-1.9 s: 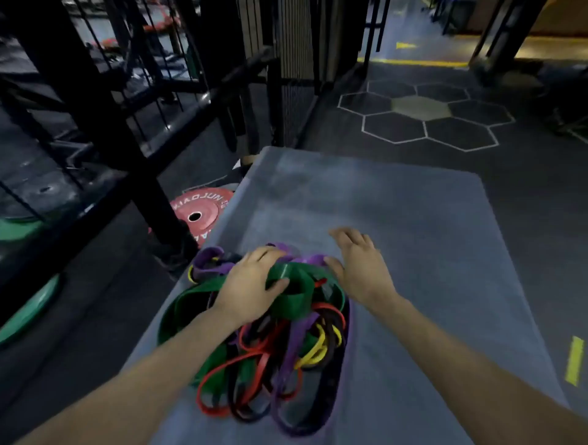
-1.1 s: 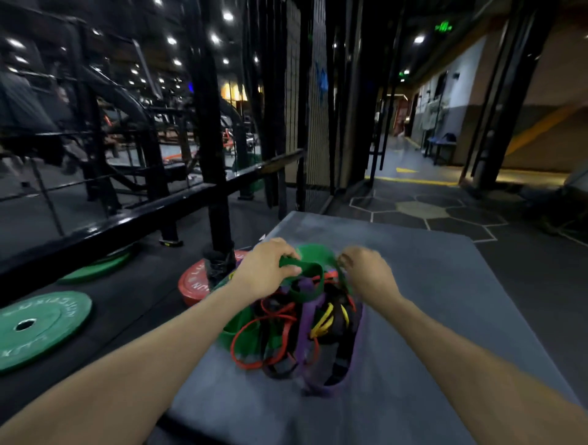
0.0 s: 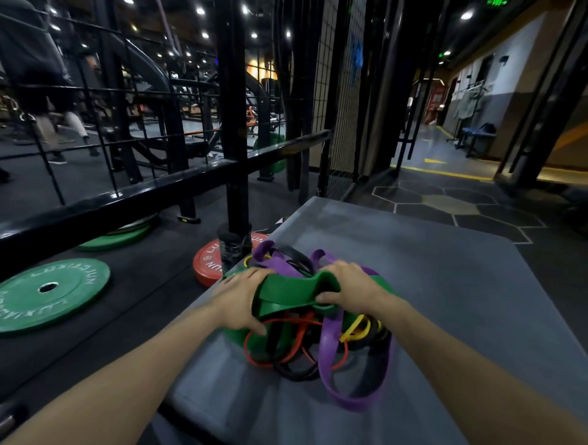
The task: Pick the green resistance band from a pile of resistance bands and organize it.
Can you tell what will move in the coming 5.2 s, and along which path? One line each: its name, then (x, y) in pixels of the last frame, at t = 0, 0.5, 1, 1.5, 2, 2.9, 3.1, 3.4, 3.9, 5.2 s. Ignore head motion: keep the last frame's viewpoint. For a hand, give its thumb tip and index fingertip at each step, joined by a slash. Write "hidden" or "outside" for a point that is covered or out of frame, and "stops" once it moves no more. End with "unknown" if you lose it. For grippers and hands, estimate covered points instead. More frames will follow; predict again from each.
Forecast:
green resistance band: (292, 292) (321, 175) (385, 223) (417, 241) (393, 269) (363, 296) (371, 291) (388, 277) (382, 301) (422, 326)
tangled bunch of red, yellow and black bands: (308, 335) (308, 335) (308, 335) (308, 335) (308, 335) (308, 335) (308, 335) (308, 335) (308, 335) (304, 317)
purple resistance band: (331, 335) (331, 335) (331, 335) (331, 335) (331, 335) (331, 335) (343, 353) (412, 337) (390, 326) (330, 307)
left hand: (272, 334)/(273, 273) (312, 172)/(323, 154) (333, 245)/(333, 236) (397, 212)/(389, 208) (415, 273)/(416, 250) (352, 264)/(344, 267) (352, 257)/(342, 269) (375, 250)/(369, 262) (391, 264)/(404, 251) (301, 288)/(306, 270)
right hand: (313, 297)/(316, 280) (308, 209)/(328, 170) (396, 204)/(408, 202) (452, 213)/(455, 235) (417, 227)/(401, 259) (393, 316)/(400, 318) (418, 304)/(418, 311) (459, 254)/(461, 266) (420, 252)/(403, 246) (483, 297)/(489, 299)

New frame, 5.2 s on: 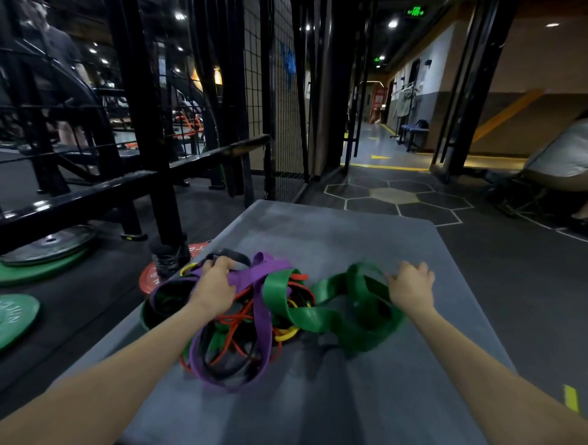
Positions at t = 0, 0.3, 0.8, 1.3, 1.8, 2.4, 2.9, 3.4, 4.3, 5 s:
green resistance band: (345, 307) (354, 312) (343, 281) (349, 291) (356, 299) (358, 296) (359, 281) (345, 297) (343, 300) (319, 311)
tangled bunch of red, yellow and black bands: (234, 317) (235, 325) (244, 314) (242, 297) (248, 317) (253, 303) (255, 260) (256, 277) (251, 286) (262, 281)
purple resistance band: (257, 303) (259, 316) (234, 287) (215, 317) (233, 290) (228, 284) (194, 303) (199, 298) (215, 289) (207, 274)
left hand: (227, 289)/(232, 271) (249, 301)/(259, 288) (295, 324)/(286, 307) (235, 270)/(228, 269) (283, 386)/(286, 338) (267, 309)/(280, 287) (255, 226)/(255, 210) (244, 248)/(241, 234) (227, 274)/(221, 262) (217, 315)/(220, 306)
right hand: (390, 273)/(397, 274) (288, 311)/(300, 305) (361, 282)/(361, 274) (391, 275)/(387, 260) (319, 315)/(322, 284) (321, 315)/(318, 301) (386, 257)/(389, 261) (367, 278)/(363, 262) (301, 300)/(311, 278) (242, 319)/(250, 274)

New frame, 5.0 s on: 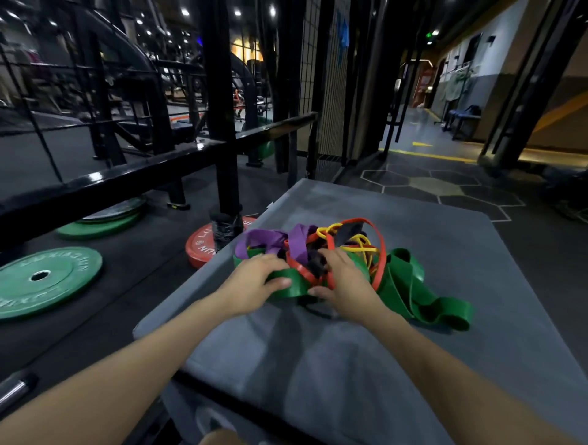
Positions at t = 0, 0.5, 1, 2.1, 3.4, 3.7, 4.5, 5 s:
green resistance band: (386, 289) (361, 227) (377, 283) (358, 303) (375, 314) (367, 311) (386, 285) (424, 314)
tangled bunch of red, yellow and black bands: (322, 250) (322, 250) (337, 259) (331, 264) (312, 260) (314, 262) (312, 250) (309, 265)
purple resistance band: (280, 243) (283, 248) (286, 252) (280, 249) (268, 262) (269, 262) (284, 250) (274, 262)
left hand: (290, 280)/(289, 274) (368, 196)/(381, 195) (348, 265)/(346, 250) (315, 276)/(301, 269) (310, 322)/(309, 289) (302, 328)/(302, 290) (288, 214)/(280, 212) (316, 306)/(312, 269)
right hand: (310, 288)/(316, 247) (369, 225)/(368, 204) (435, 284)/(411, 239) (390, 329)/(388, 301) (398, 371)/(376, 318) (368, 345)/(372, 309) (434, 277)/(440, 258) (479, 313)/(483, 272)

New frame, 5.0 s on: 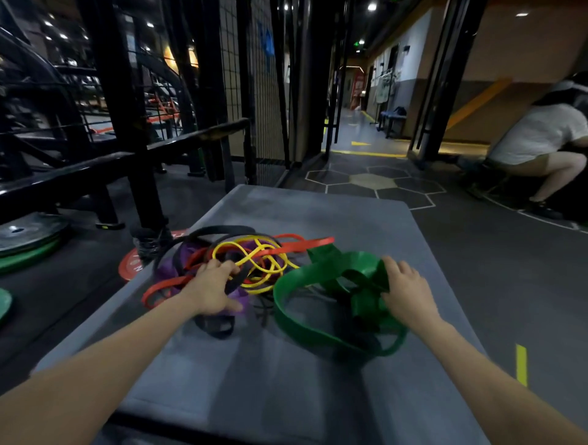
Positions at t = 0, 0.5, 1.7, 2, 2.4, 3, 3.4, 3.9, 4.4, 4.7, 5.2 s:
green resistance band: (342, 298) (338, 300) (334, 297) (325, 293) (319, 296) (339, 314) (337, 324) (337, 322) (333, 321) (330, 305) (341, 284)
tangled bunch of red, yellow and black bands: (230, 268) (227, 259) (222, 260) (207, 260) (196, 260) (215, 266) stops
purple resistance band: (191, 271) (198, 273) (196, 284) (197, 296) (198, 294) (186, 297) stops
left hand: (240, 308)/(236, 272) (288, 255)/(284, 234) (268, 269)/(268, 257) (238, 267)/(230, 251) (233, 260)/(233, 248) (330, 309)/(323, 299) (303, 334)/(293, 325) (324, 288)/(317, 277) (338, 294)/(327, 283) (313, 238)/(314, 228) (321, 158)/(303, 174)
right hand: (385, 289)/(385, 253) (335, 297)/(344, 262) (333, 277)/(347, 261) (322, 279)/(336, 260) (314, 281)/(331, 259) (360, 302)/(353, 294) (371, 340)/(374, 333) (380, 290)/(382, 280) (374, 284)/(378, 270) (386, 240)/(388, 236) (398, 187)/(416, 202)

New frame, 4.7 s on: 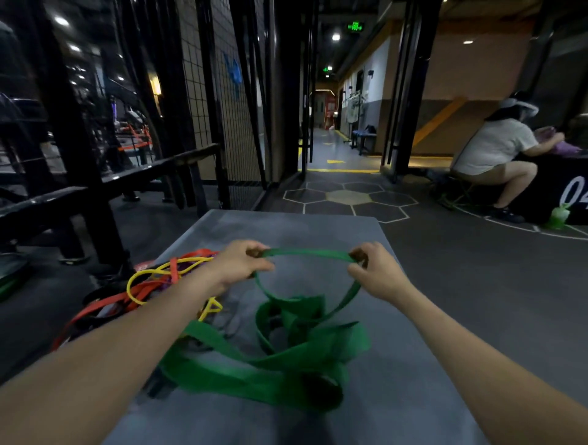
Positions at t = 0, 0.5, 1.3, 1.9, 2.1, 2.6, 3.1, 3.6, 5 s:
green resistance band: (294, 335) (296, 315) (304, 355) (300, 322) (285, 280) (315, 204) (320, 159) (330, 151) (399, 135)
left hand: (274, 266)/(274, 256) (267, 189)/(253, 205) (277, 318)/(275, 314) (275, 246)/(266, 239) (284, 183)/(276, 175) (333, 70)/(329, 62) (318, 13)/(313, 4) outside outside
right hand: (347, 262)/(349, 258) (345, 213)/(364, 226) (372, 299)/(372, 289) (374, 296)/(368, 267) (374, 268)/(365, 235) (335, 132)/(344, 121) (353, 60)/(346, 26) (302, 42)/(313, 42) (383, 115)/(367, 113)

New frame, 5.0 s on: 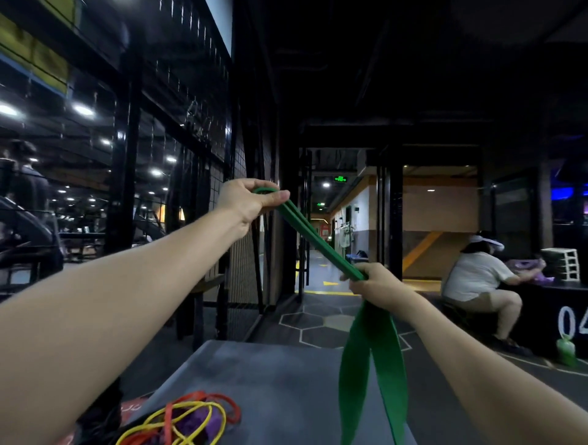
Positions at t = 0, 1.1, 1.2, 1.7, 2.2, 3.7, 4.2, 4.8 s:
green resistance band: (363, 307) (344, 405) (341, 405) (320, 344) (362, 390) (315, 367) (338, 373) (384, 341)
left hand: (288, 198)/(280, 190) (314, 325)/(319, 330) (319, 308)/(319, 315) (260, 232)/(268, 235) (286, 368)/(282, 347) (291, 318)/(289, 306) (318, 292)/(319, 288) (329, 250)/(331, 244)
right hand: (353, 288)/(342, 285) (326, 324)/(329, 317) (322, 329)/(325, 315) (348, 335)/(342, 333) (362, 280)/(354, 286) (330, 275)/(318, 277) (341, 315)/(333, 313) (403, 308)/(389, 304)

